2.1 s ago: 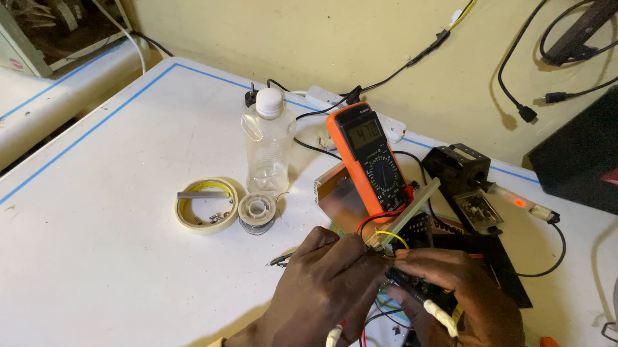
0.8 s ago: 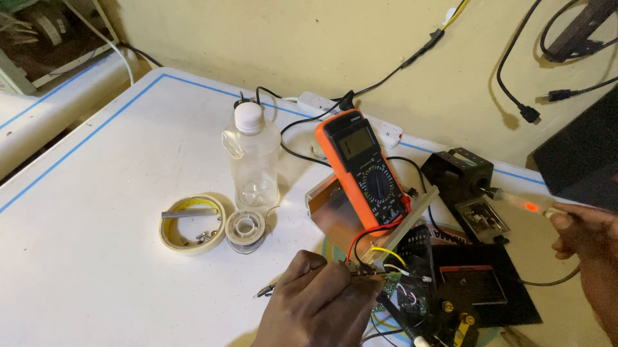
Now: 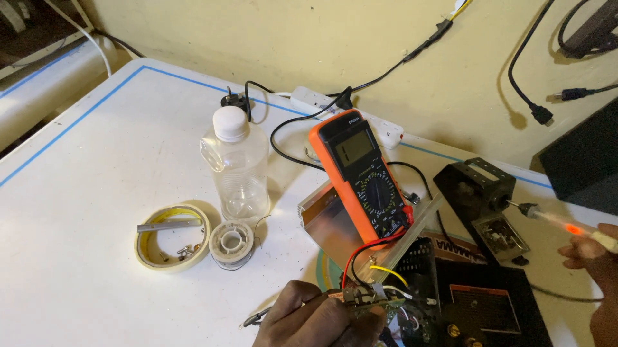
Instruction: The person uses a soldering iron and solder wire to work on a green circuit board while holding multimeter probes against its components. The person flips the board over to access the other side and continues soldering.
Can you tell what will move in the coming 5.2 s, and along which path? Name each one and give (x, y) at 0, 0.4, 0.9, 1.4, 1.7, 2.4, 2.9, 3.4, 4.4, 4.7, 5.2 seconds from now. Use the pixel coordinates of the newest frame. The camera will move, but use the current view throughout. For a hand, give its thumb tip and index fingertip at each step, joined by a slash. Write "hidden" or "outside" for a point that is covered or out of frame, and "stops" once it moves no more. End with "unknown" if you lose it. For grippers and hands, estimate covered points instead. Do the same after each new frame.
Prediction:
soldering iron with glowing handle: (550, 218) (548, 229) (539, 267) outside outside outside outside outside hidden hidden hidden
green circuit board: (375, 307) (373, 306) (375, 319) (385, 316) (368, 340) outside outside outside (336, 344) (336, 344) (340, 333)
red multimeter probe: hidden hidden hidden outside outside outside outside outside (280, 263) (314, 247) (318, 265)
black multimeter probe: (388, 337) (388, 337) (388, 337) (388, 337) (388, 337) (388, 337) (388, 337) (388, 337) (449, 276) (410, 273) (380, 313)
left hand: (376, 302)/(369, 319) (376, 296)/(366, 315) (383, 306)/(387, 319) (382, 330)/(379, 316) (346, 338)/(369, 315) (327, 327)/(353, 305) (320, 337)/(339, 308) outside (316, 288)/(334, 273) (345, 274)/(314, 299) (346, 279)/(331, 294)
right hand: (588, 236)/(600, 227) (592, 256)/(569, 267) (527, 305)/(503, 286) outside (391, 333)/(411, 282) (374, 338)/outside (374, 334)/outside outside (470, 300)/outside (418, 291)/(439, 306) outside

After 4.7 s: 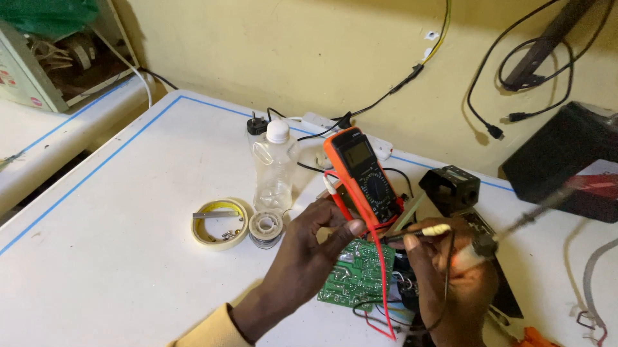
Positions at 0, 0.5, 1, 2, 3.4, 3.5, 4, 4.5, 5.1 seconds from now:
soldering iron with glowing handle: (472, 254) (444, 298) (413, 346) (421, 332) (413, 339) (412, 339) (412, 342) (414, 332) (438, 287)
green circuit board: (355, 275) (358, 269) (360, 272) (359, 257) (358, 271) (357, 269) (361, 264) (356, 254) (355, 262)
red multimeter probe: (341, 205) (340, 226) (316, 257) (342, 286) (338, 289) (340, 293) (351, 268) (352, 286) (351, 300)
black multimeter probe: (404, 236) (382, 270) (386, 279) (376, 302) (372, 289) (372, 288) (374, 285) (365, 268) (366, 271)
left hand: (362, 221)/(342, 240) (361, 231)/(349, 247) (332, 254)/(351, 239) (373, 297)/(375, 272) (331, 283)/(356, 262) (346, 292)/(356, 267) (366, 304)/(365, 274) (359, 295)/(368, 291) (369, 299)/(364, 301)
right hand: (409, 237)/(423, 245) (385, 309)/(396, 312) (392, 315)/(406, 341) (381, 289)/(412, 327) (382, 294)/(406, 324) (380, 295)/(404, 323) (378, 293)/(405, 328) (396, 302)/(404, 332) (382, 263)/(413, 292)

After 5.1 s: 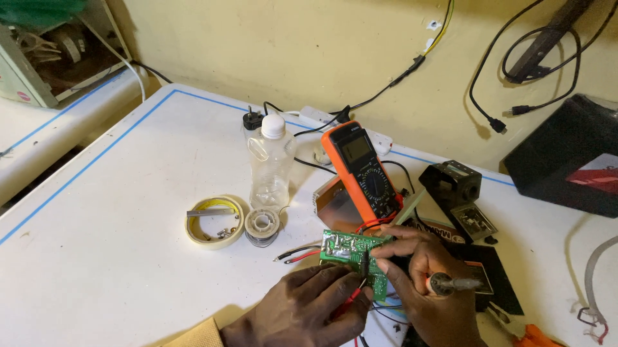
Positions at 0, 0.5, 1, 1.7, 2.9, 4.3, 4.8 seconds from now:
soldering iron with glowing handle: (439, 284) (430, 299) (427, 305) (421, 303) (421, 295) (423, 289) (422, 288)
red multimeter probe: (350, 298) (347, 299) (346, 299) (352, 291) (349, 265) (344, 254) (345, 251)
left hand: (368, 296)/(363, 299) (362, 296)/(360, 300) (361, 297)/(361, 299) (357, 304)/(364, 291) (344, 304)/(359, 274) (332, 287)/(356, 264) (329, 310)/(354, 260)
right hand: (382, 259)/(414, 289) (371, 279)/(366, 263) (372, 277)/(408, 307) (376, 281)/(378, 278) (374, 270)/(403, 292) (373, 265)/(403, 294) (372, 263)/(403, 290)

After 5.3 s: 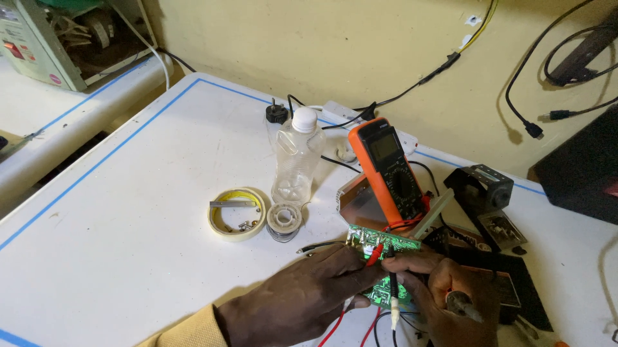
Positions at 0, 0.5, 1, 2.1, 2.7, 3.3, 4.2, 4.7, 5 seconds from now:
left hand: (368, 296)/(391, 267) (371, 330)/(394, 264) (377, 324)/(396, 262) (372, 327)/(394, 264) (391, 325)/(401, 258) (394, 328)/(399, 258) (399, 323)/(394, 267) (402, 307)/(383, 288) (412, 322)/(379, 295)
right hand: (403, 271)/(436, 304) (402, 265)/(430, 301) (405, 264)/(438, 303) (406, 268)/(439, 304) (403, 266)/(437, 302) (403, 264)/(436, 306) (403, 267)/(424, 298) (399, 266)/(421, 298) (399, 266)/(425, 302)

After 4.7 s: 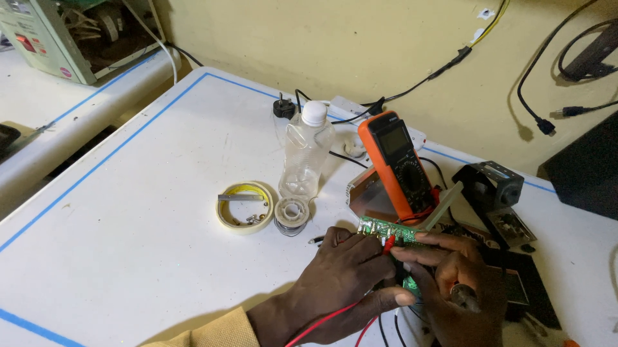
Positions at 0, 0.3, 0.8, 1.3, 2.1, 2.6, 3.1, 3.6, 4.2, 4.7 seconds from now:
soldering iron with glowing handle: (462, 295) (462, 293) (463, 291) (465, 292) (573, 276) (511, 178) (477, 215) stops
left hand: (410, 300)/(390, 282) (420, 316)/(386, 288) (427, 328)/(385, 294) (432, 328)/(384, 293) (435, 321)/(382, 291) (438, 326)/(383, 293) (436, 322)/(388, 286) (437, 321)/(394, 280) (437, 322)/(400, 275) (439, 322)/(403, 275)
right hand: (406, 260)/(429, 292) (406, 260)/(433, 296) (411, 258)/(429, 286) (413, 259)/(441, 295) (485, 230)/(513, 280) (505, 194)/(506, 170) (481, 219)/(476, 209) (480, 224)/(472, 211) stops

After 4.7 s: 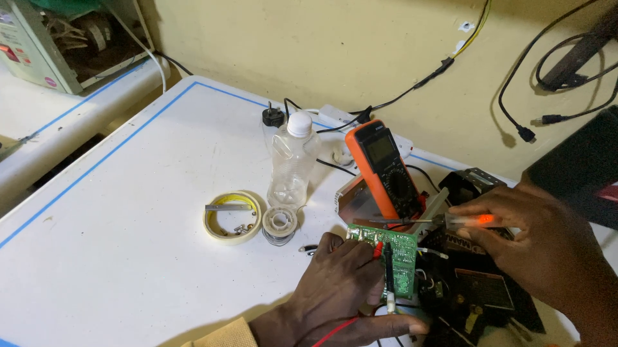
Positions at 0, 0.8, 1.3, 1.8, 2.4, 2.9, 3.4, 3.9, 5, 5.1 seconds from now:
soldering iron with glowing handle: (456, 221) (459, 223) (457, 221) (458, 221) (456, 221) (458, 221) (456, 223) (455, 223) (486, 191) (476, 198)
left hand: (419, 328)/(387, 282) (419, 329)/(393, 271) (418, 329)/(393, 271) (418, 330)/(367, 298) (418, 330)/(367, 298) (419, 331)/(367, 297) (417, 329)/(368, 297) (417, 331)/(367, 298) (415, 327)/(369, 297) (409, 315)/(369, 291)
right hand: (462, 231)/(456, 216) (462, 231)/(458, 217) (462, 229)/(458, 215) (461, 231)/(459, 215) (461, 231)/(457, 214) (461, 229)/(458, 215) (462, 232)/(456, 214) (461, 232)/(454, 215) (462, 209)/(469, 212) (432, 217)/(452, 227)

